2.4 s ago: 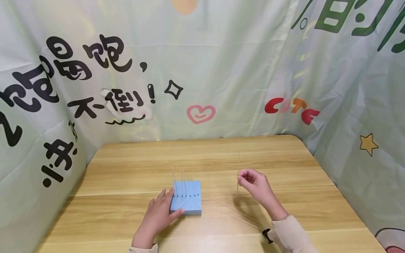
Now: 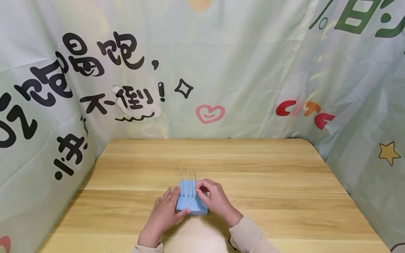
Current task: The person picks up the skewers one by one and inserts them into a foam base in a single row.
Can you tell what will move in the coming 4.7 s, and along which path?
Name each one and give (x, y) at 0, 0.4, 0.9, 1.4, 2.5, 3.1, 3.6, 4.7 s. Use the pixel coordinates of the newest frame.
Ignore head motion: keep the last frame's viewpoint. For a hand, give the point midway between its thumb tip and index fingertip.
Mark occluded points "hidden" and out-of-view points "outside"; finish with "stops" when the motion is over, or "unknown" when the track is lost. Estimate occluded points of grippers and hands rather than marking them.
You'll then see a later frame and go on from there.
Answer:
thin wooden skewer: (244, 215) (244, 215) (244, 215) (244, 215) (246, 214) (247, 209) (244, 186) (208, 176)
right hand: (199, 192) (201, 193) (234, 186) (245, 197) (247, 214) (251, 209) (247, 188) (210, 181)

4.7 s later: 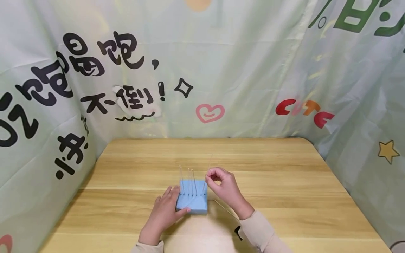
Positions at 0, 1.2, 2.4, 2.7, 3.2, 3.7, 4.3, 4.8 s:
thin wooden skewer: (208, 175) (202, 183) stops
thin wooden skewer: (240, 220) hidden (241, 220) (241, 221) (242, 220) (240, 183) (226, 169) (211, 173)
right hand: (210, 179) (205, 189) (241, 219) (242, 221) (243, 219) (244, 186) (229, 173) (213, 177)

